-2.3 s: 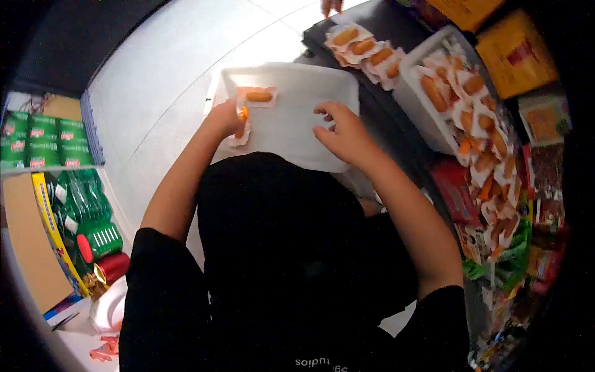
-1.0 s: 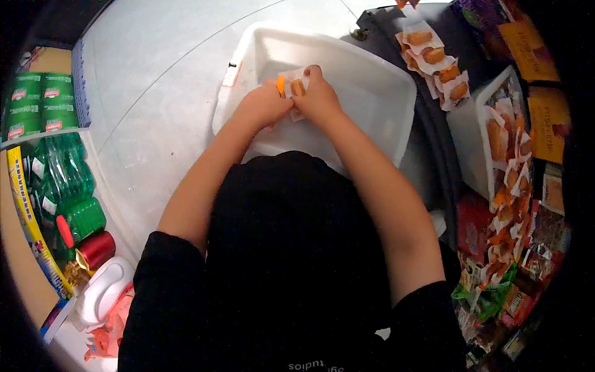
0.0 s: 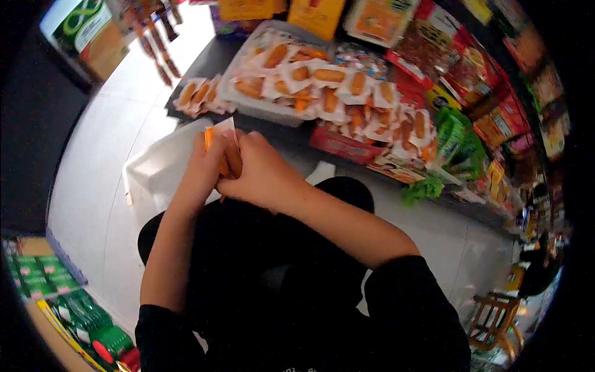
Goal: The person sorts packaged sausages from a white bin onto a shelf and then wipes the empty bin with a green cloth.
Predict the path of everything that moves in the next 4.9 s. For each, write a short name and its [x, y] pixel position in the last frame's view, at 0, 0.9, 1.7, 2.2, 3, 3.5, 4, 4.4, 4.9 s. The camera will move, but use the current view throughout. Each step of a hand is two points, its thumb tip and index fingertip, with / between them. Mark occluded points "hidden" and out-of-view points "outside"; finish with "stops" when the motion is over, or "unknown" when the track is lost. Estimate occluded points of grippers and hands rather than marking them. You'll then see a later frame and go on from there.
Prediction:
white plastic bin: [167, 172] [167, 172] [167, 172] [167, 172] [167, 172] [167, 182] [106, 202] [110, 197] [106, 191]
green cloth: [423, 191] [423, 191] [423, 191] [420, 192] [345, 169] [281, 179] [296, 181] [308, 181] [301, 185]
packaged sausage: [231, 154] [411, 106] [408, 113] [408, 113] hidden hidden hidden hidden hidden
packaged sausage with orange label: [210, 139] [419, 94] hidden hidden hidden hidden hidden hidden hidden
left hand: [221, 127]/[218, 132] [421, 108]/[404, 79] [407, 124]/[406, 113] [235, 167]/[236, 162] [125, 207]/[119, 207] [135, 213]/[134, 206] [91, 226]/[85, 214] [93, 218]/[88, 204] [89, 220]/[80, 209]
right hand: [220, 180]/[233, 143] [422, 111]/[427, 110] [443, 183]/[442, 186] [428, 186]/[424, 186] [351, 150]/[367, 127] [280, 168]/[282, 146] [298, 169]/[301, 149] [310, 169]/[314, 150] [304, 174]/[306, 155]

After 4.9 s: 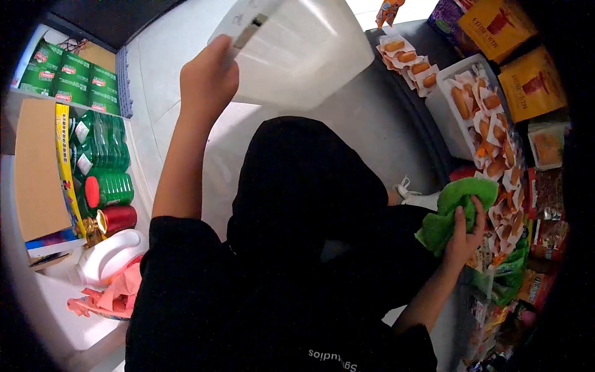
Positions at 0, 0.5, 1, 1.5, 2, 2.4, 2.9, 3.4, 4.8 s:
white plastic bin: [293, 51] [311, 47] [342, 75] [364, 93] [364, 90] [359, 88] [353, 93] [351, 89] [384, 110]
green cloth: [455, 212] [461, 216] [455, 173] [320, 17] [294, 45] [274, 82] [315, 85] [375, 112] [381, 160]
left hand: [230, 59]/[232, 40] [206, 77]/[204, 50] [235, 100]/[240, 64] [246, 119]/[259, 81] [238, 123]/[252, 89] [241, 119]/[251, 85] [238, 120]/[248, 89] [251, 116]/[260, 85] [280, 99]/[288, 76]
right hand: [461, 206]/[471, 194] [469, 214]/[479, 197] [449, 189]/[460, 150] [324, 58]/[316, 19] [297, 84]/[286, 52] [288, 113]/[274, 100] [327, 102]/[301, 82] [393, 119]/[371, 81] [381, 159]/[374, 149]

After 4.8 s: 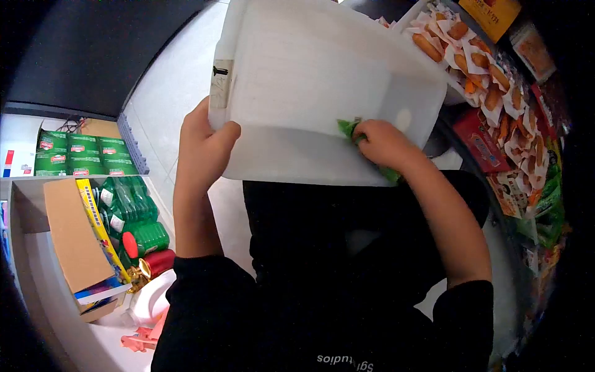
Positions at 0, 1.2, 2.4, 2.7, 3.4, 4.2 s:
white plastic bin: [325, 93] [253, 112] [264, 113] [267, 113] [259, 117] [261, 117]
green cloth: [361, 139] [256, 106] [282, 136] [293, 127] [272, 141] [274, 135]
left hand: [229, 124]/[234, 102] [223, 146]/[224, 141] [242, 148]/[236, 140] [243, 148]/[237, 141] [240, 145]/[224, 132] [240, 145]/[223, 132]
right hand: [367, 138]/[358, 130] [248, 99]/[240, 92] [277, 140]/[277, 136] [290, 130]/[290, 126] [266, 145]/[264, 139] [266, 139]/[264, 131]

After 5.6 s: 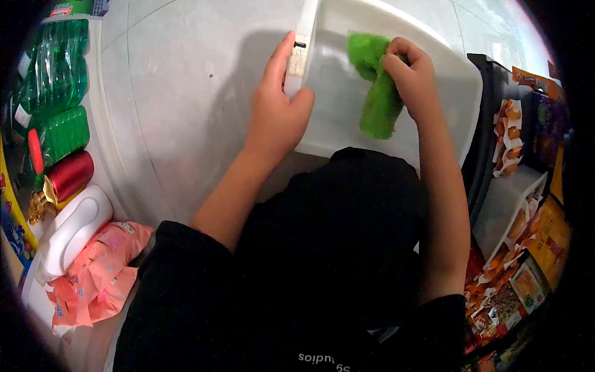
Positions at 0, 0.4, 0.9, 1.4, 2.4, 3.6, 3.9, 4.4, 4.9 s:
white plastic bin: [383, 86] [387, 83] [392, 92] [392, 94] [393, 93] [393, 90] [392, 90] [394, 92] [394, 95]
green cloth: [377, 82] [327, 62] [323, 98] [322, 104] [329, 53] [328, 61] [336, 52] [352, 40] [413, 67]
left hand: [303, 86]/[291, 35] [300, 87]/[291, 34] [308, 91]/[293, 47] [308, 94]/[309, 62] [310, 97]/[307, 71] [310, 105]/[308, 81] [310, 104]/[302, 74] [313, 107]/[305, 79] [311, 110]/[307, 88]
right hand: [382, 56]/[384, 56] [330, 70]/[327, 40] [335, 103]/[325, 87] [317, 106]/[311, 88] [333, 50]/[325, 35] [326, 65]/[324, 55] [330, 69]/[327, 43] [342, 54]/[332, 33] [404, 73]/[397, 54]

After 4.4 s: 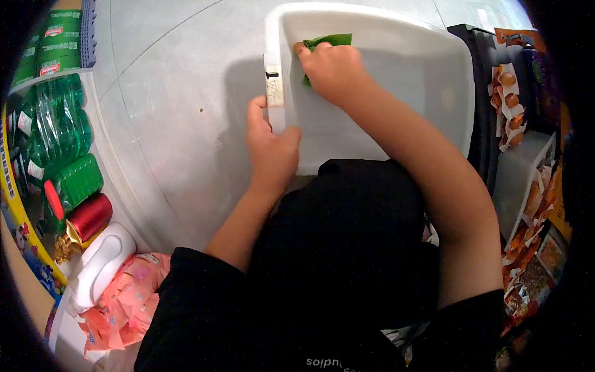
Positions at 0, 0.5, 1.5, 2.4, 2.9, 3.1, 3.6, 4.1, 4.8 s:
green cloth: [324, 46] [392, 58] [376, 68] [369, 68] [326, 72] [329, 97] [336, 90] [312, 114] [403, 114]
left hand: [293, 125]/[280, 100] [292, 128]/[285, 107] [293, 128]/[288, 108] [293, 126]/[289, 106] [295, 126]/[293, 102] [296, 125]/[293, 104] [297, 124]/[296, 102] [298, 124]/[293, 96] [298, 125]/[295, 108]
right hand: [317, 63]/[303, 44] [383, 67]/[373, 48] [376, 79]/[365, 53] [364, 75]/[351, 61] [324, 77]/[308, 62] [332, 106]/[311, 94] [342, 98]/[323, 83] [318, 100]/[315, 86] [409, 100]/[405, 90]

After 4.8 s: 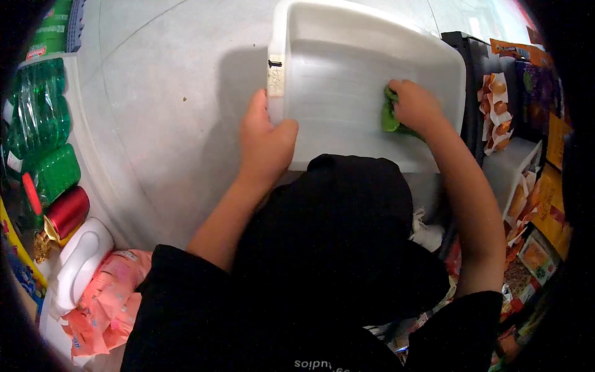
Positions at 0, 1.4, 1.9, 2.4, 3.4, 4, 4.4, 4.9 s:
white plastic bin: [366, 88] [370, 91] [384, 95] stops
green cloth: [390, 113] [405, 92] [329, 63] [393, 73] [426, 65] [401, 126] [411, 74] [403, 89]
left hand: [287, 118]/[285, 100] [286, 117]/[278, 97] [378, 10]/outside [380, 24]/[343, 17] stops
right hand: [398, 100]/[395, 90] [401, 92]/[401, 86] [338, 55]/[348, 55] [412, 60]/[411, 64] [409, 64]/[412, 63] [419, 118]/[418, 119] [425, 69]/[424, 66] [419, 77]/[418, 77]

